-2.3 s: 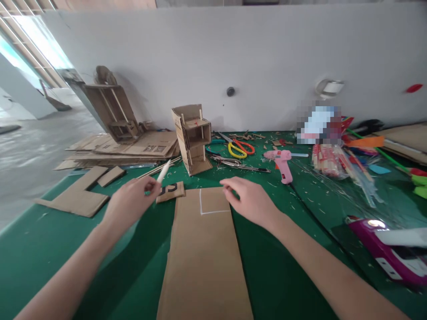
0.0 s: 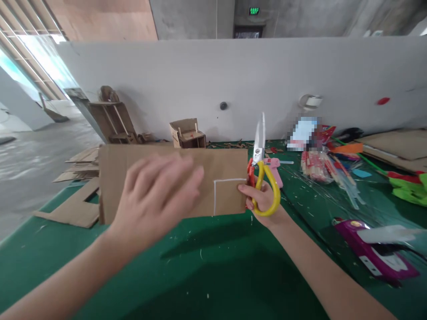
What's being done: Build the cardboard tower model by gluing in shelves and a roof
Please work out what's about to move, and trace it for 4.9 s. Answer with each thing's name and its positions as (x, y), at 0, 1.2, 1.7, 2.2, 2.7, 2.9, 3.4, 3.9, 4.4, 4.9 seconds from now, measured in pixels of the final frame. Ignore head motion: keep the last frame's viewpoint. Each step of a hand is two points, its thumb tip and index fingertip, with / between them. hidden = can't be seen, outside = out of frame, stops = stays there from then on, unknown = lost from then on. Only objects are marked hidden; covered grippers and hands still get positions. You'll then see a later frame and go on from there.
large cardboard sheet: (175, 184) (151, 131) (151, 126) (161, 130) (169, 133) (166, 131) (161, 130) (161, 132) stops
scissors with yellow and red handles: (260, 169) (232, 190) (231, 190) (231, 189) (231, 189) (232, 190) (232, 191) (231, 192) (233, 192) (234, 192)
left hand: (192, 199)/(202, 178) (173, 154)/(171, 154) (161, 146)/(162, 148) (184, 156)/(183, 158) (182, 158)/(182, 159) (184, 157)/(183, 160) (186, 157)/(185, 161) (187, 158)/(186, 161) (191, 162)/(192, 162) (190, 163)/(191, 164)
right hand: (237, 185)/(246, 184) (227, 212)/(221, 198) (226, 208)/(221, 201) (227, 206)/(222, 199) (230, 209)/(221, 200) (229, 207)/(223, 201) (226, 202)/(227, 205) (223, 201)/(227, 207) (225, 199)/(228, 207) (225, 199)/(235, 210)

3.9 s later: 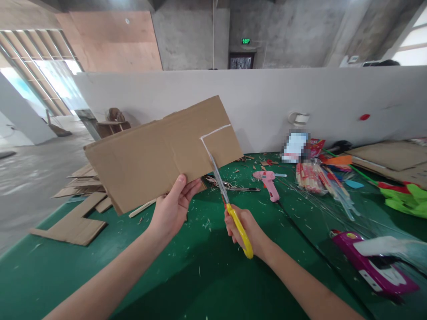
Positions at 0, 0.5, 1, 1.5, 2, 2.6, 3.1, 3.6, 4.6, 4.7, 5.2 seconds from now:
large cardboard sheet: (165, 154) (168, 156) (167, 156) (166, 157) (169, 160) (171, 160) (169, 158) (172, 164) (174, 164) (175, 163) (167, 164)
left hand: (187, 175)/(186, 177) (190, 178)/(191, 178) (190, 179)/(190, 180) (190, 180)/(191, 177) (191, 181)/(192, 179) (187, 176)/(187, 175) (189, 177)/(187, 177) (195, 183)/(194, 180) (193, 182)/(194, 180) (193, 181)/(195, 183) (193, 182)/(188, 175)
right hand: (221, 215)/(225, 221) (223, 213)/(226, 221) (223, 212)/(233, 224) (224, 216)/(226, 220) (224, 210)/(237, 224) (226, 216)/(225, 226) (228, 217)/(224, 226) (225, 211)/(230, 225) (225, 216)/(226, 226) (225, 216)/(225, 226) (228, 214)/(228, 228)

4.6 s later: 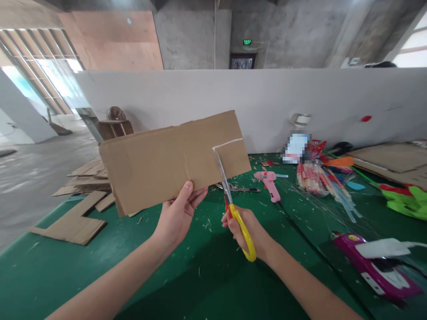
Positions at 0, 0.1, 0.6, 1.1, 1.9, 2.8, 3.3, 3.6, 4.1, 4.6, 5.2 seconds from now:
large cardboard sheet: (175, 163) (176, 162) (168, 163) (171, 164) (172, 162) (118, 131) (187, 187) (203, 183) (171, 123) (140, 114) (161, 126)
scissors with yellow and red handles: (232, 205) (232, 205) (232, 205) (234, 207) (233, 208) (221, 216) (257, 188) (253, 191) (248, 191) (238, 202) (238, 202)
left hand: (195, 181)/(195, 180) (194, 181)/(196, 182) (194, 182)/(190, 175) (197, 184)/(198, 180) (192, 182)/(191, 177) (128, 150)/(123, 146) (171, 170)/(170, 170) (193, 182)/(196, 176) (185, 170)/(185, 163) (175, 163)/(173, 159) (185, 171)/(183, 168)
right hand: (226, 216)/(227, 226) (226, 216)/(226, 226) (230, 214)/(228, 228) (226, 211)/(232, 227) (225, 215)/(233, 233) (216, 237)/(214, 228) (236, 204)/(228, 197) (228, 206)/(225, 193) (244, 196)/(233, 204) (231, 215)/(232, 213) (233, 217)/(231, 212)

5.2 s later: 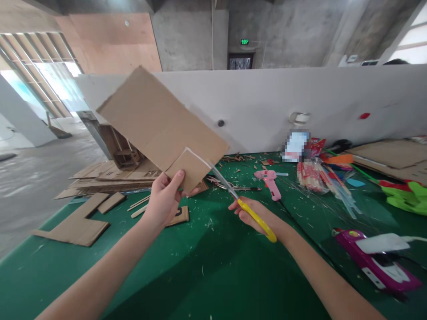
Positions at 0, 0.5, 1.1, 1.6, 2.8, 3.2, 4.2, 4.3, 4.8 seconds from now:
large cardboard sheet: (162, 127) (166, 125) (163, 126) (164, 123) (161, 122) (159, 121) (152, 103) (149, 102) (144, 106)
left hand: (186, 171)/(184, 168) (188, 173)/(186, 165) (187, 173)/(185, 166) (191, 175)/(187, 167) (192, 177)/(190, 172) (192, 177)/(191, 174) (194, 181)/(197, 175) (194, 180)/(196, 172) (192, 176)/(193, 173)
right hand: (235, 216)/(232, 211) (234, 218)/(232, 213) (231, 217)/(234, 213) (231, 215)/(237, 214) (231, 212)/(245, 218) (231, 210)/(247, 216) (234, 212)/(251, 215) (234, 211)/(251, 215) (232, 215)/(251, 219)

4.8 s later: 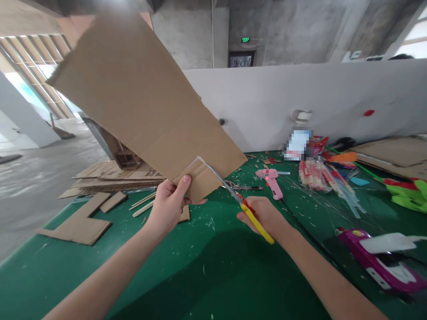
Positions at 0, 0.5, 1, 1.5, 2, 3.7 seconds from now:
large cardboard sheet: (143, 105) (160, 116) (167, 120) (163, 115) (155, 114) (219, 276)
scissors with yellow and red handles: (243, 205) (240, 206) (241, 205) (241, 206) (239, 206) (233, 171)
small plain cardboard square: hidden hidden hidden hidden (205, 187) (146, 281)
left hand: (192, 175)/(194, 172) (191, 175)/(193, 173) (200, 181)/(202, 177) (198, 181)/(201, 177) (191, 175)/(190, 172) (180, 243)/(169, 251)
right hand: (233, 214)/(252, 218) (234, 218)/(239, 218) (234, 214)/(246, 219) (230, 212)/(249, 219) (229, 213)/(247, 220) (235, 178)/(238, 175)

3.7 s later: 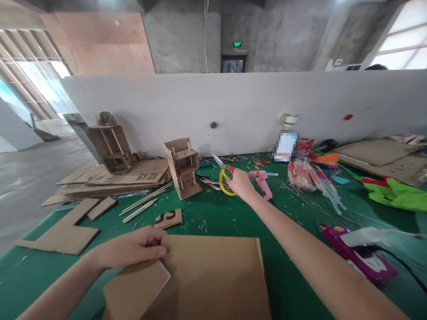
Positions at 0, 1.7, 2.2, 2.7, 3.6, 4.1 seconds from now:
large cardboard sheet: (210, 277) hidden hidden (84, 235) (69, 236) (69, 236)
small plain cardboard square: (137, 288) (230, 194) (226, 192) (221, 190) (198, 158) (199, 160)
small cardboard tower with shelves: (183, 168) (183, 168) (183, 168) (183, 168) (199, 189) (199, 189)
right hand: (227, 180)/(231, 177) (237, 195)/(238, 182) (233, 196)/(233, 193) (229, 191)/(227, 186) (209, 168)/(206, 156) (210, 169)/(207, 157)

